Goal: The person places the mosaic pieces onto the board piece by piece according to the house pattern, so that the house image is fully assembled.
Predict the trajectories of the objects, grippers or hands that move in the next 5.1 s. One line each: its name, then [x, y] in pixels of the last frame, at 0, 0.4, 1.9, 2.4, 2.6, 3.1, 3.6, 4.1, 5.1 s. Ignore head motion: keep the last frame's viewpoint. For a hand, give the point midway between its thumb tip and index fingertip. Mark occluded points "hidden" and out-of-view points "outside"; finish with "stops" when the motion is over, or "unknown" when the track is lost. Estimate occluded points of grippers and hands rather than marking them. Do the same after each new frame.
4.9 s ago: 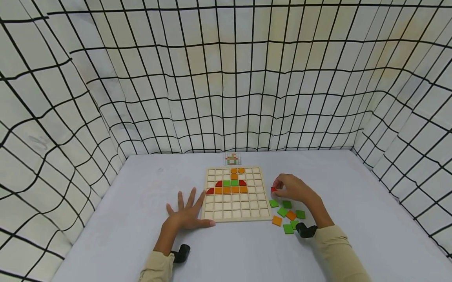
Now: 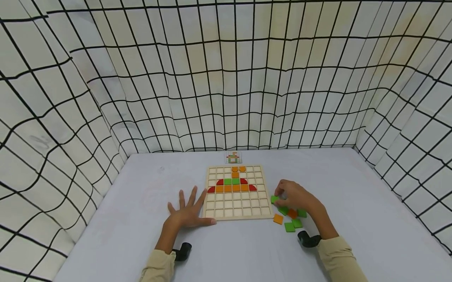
green square tile: [275, 200] [275, 197] [222, 195] stops
right hand: [266, 199] [265, 197] [214, 196] [211, 196] [211, 196] [211, 196] [216, 193] [243, 187] [278, 201]

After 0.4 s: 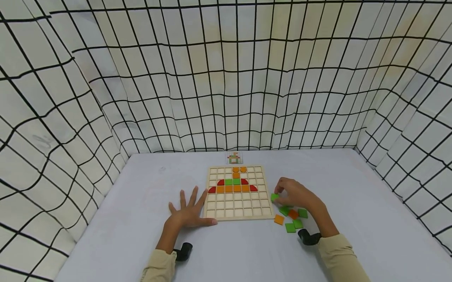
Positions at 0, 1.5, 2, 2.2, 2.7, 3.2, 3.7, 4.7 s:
green square tile: [275, 197] [223, 195] stops
right hand: [265, 198] [215, 196] [212, 196] [212, 196] [212, 196] [217, 193] [244, 188] [279, 202]

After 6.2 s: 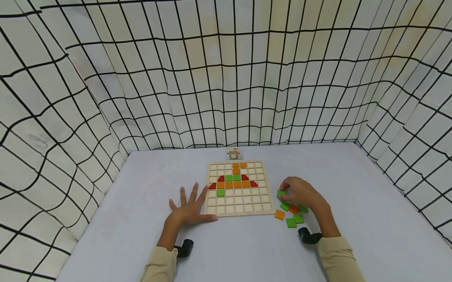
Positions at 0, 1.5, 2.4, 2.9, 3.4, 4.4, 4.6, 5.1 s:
green square tile: [281, 193] [246, 191] stops
right hand: [271, 194] [237, 193] [239, 192] [255, 191] [271, 201] stops

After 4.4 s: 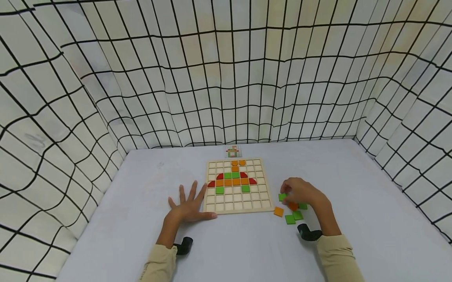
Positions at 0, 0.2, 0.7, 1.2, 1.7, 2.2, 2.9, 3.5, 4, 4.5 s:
green square tile: [282, 197] [282, 197] [279, 196] [275, 192] [266, 190] [249, 190] [229, 194] [221, 198] stops
right hand: [272, 197] [273, 197] [270, 197] [266, 193] [256, 191] [241, 191] [220, 195] [212, 199] stops

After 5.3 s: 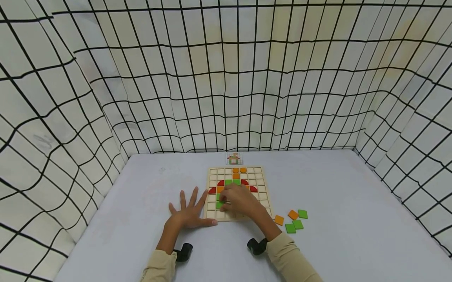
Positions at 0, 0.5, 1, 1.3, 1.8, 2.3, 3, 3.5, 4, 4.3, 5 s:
green square tile: [303, 214] [303, 214] [303, 214] [303, 214] [303, 214] [302, 213] [302, 209] [302, 208] [299, 204] [291, 200] [267, 199]
right hand: [212, 206] [220, 199] [239, 194] [251, 193] [275, 201] [291, 210] [292, 209] [292, 208] [289, 204] [281, 201] [257, 200]

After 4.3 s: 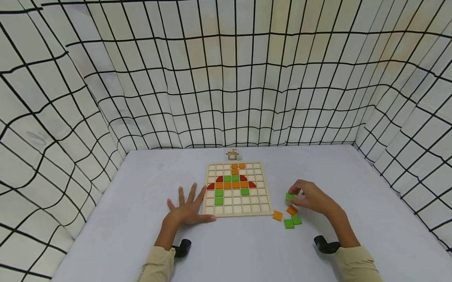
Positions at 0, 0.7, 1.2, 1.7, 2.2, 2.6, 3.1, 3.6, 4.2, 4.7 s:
green square tile: [290, 197] [265, 195] [252, 199] [246, 200] stops
right hand: [280, 197] [255, 196] [241, 199] [237, 201] [236, 201] [236, 201] [236, 201] [243, 200] [268, 208] [279, 223]

